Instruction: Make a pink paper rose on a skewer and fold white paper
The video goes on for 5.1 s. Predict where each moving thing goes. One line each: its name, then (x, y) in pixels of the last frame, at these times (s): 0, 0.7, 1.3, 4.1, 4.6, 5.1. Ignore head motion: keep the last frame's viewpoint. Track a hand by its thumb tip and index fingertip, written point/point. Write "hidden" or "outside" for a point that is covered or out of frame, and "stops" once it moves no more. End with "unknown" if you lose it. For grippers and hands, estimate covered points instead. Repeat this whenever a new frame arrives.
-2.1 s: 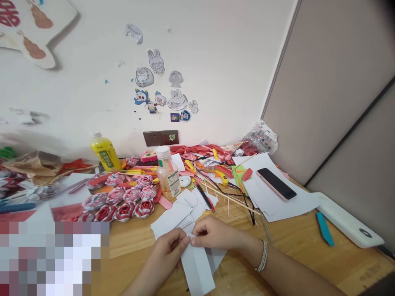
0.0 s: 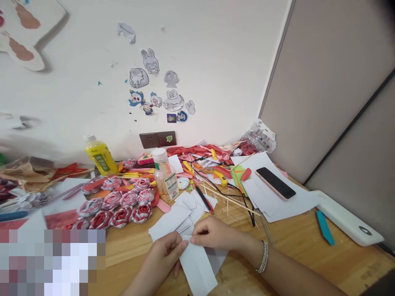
folded white paper piece: (197, 266) (196, 270) (191, 264) (194, 244) (184, 238) (181, 249)
left hand: (192, 238)/(181, 256) (192, 238)/(188, 250) (188, 240)/(186, 256) unknown
right hand: (192, 243)/(198, 247) (190, 250)/(196, 251) (189, 252)/(194, 254) (189, 240)/(185, 239) (191, 219)/(188, 235) (186, 228)/(185, 237)

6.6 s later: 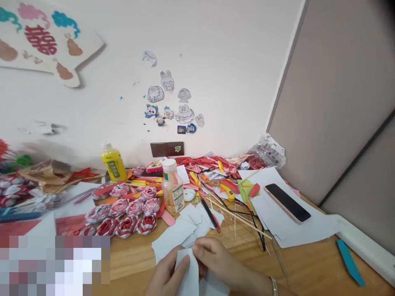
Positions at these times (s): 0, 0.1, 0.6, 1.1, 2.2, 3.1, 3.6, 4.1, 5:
folded white paper piece: (188, 273) (187, 275) (186, 287) (188, 286) outside (180, 285) (196, 276) (190, 243) (189, 242)
right hand: (193, 248)/(197, 267) (195, 245)/(197, 265) (189, 265)/(197, 271) (190, 262)/(200, 273) (189, 269)/(202, 278) (198, 256)/(201, 266) (196, 252)/(197, 259) (191, 257)/(190, 261) (194, 254)/(192, 253)

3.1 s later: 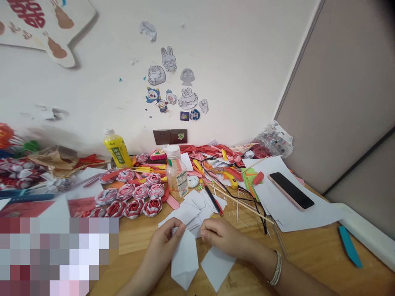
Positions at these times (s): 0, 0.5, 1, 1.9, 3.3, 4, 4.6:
folded white paper piece: (185, 259) (200, 252) (194, 224) (193, 223) (197, 231) (194, 233) (196, 238)
left hand: (188, 225)/(186, 237) (196, 238)/(193, 249) (191, 227)/(190, 232) (200, 235)/(195, 235) (191, 227)/(194, 225) (188, 222)/(189, 232) (195, 233)/(195, 234)
right hand: (202, 236)/(204, 244) (199, 232)/(201, 238) (195, 236)/(194, 240) (197, 234)/(195, 232) (205, 222)/(202, 221) (205, 222)/(199, 225) (202, 233)/(197, 231)

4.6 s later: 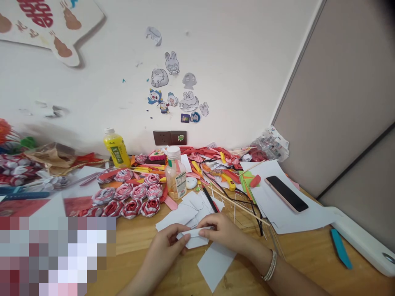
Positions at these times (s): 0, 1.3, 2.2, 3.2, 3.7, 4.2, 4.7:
folded white paper piece: (194, 238) (195, 242) (198, 240) (192, 227) (193, 226) (193, 231) (193, 234)
left hand: (193, 233)/(193, 234) (193, 234)/(188, 245) (196, 235)/(189, 249) (190, 224)/(188, 224) (186, 225)/(186, 223) (190, 225)/(186, 233) (192, 229)/(189, 235)
right hand: (199, 233)/(195, 232) (202, 235)/(198, 237) (203, 225)/(196, 222) (197, 235)/(194, 229) (201, 223)/(196, 217) (200, 229)/(194, 227) (199, 234)/(196, 232)

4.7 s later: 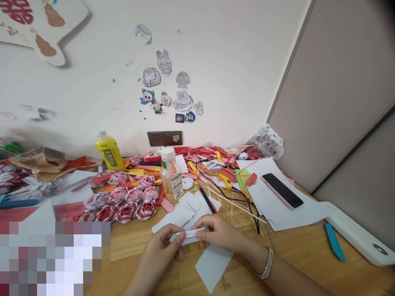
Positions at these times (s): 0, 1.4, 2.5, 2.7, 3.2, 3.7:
left hand: (189, 231)/(186, 238) (188, 230)/(189, 231) (190, 231)/(189, 234) (190, 232)/(191, 235) (187, 231)/(189, 229) (190, 233)/(190, 236)
right hand: (196, 235)/(193, 234) (201, 228)/(192, 229) (199, 229)/(193, 229) (196, 236)/(190, 230) (198, 232)/(190, 230) (195, 233)/(190, 233)

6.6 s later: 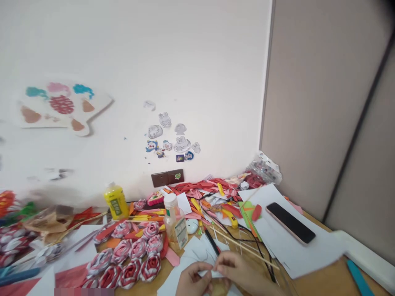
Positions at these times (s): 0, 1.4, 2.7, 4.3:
folded white paper piece: (210, 273) outside (250, 211) hidden
right hand: (216, 267)/(216, 271) outside (242, 229)/(250, 247) (215, 272)/(217, 270)

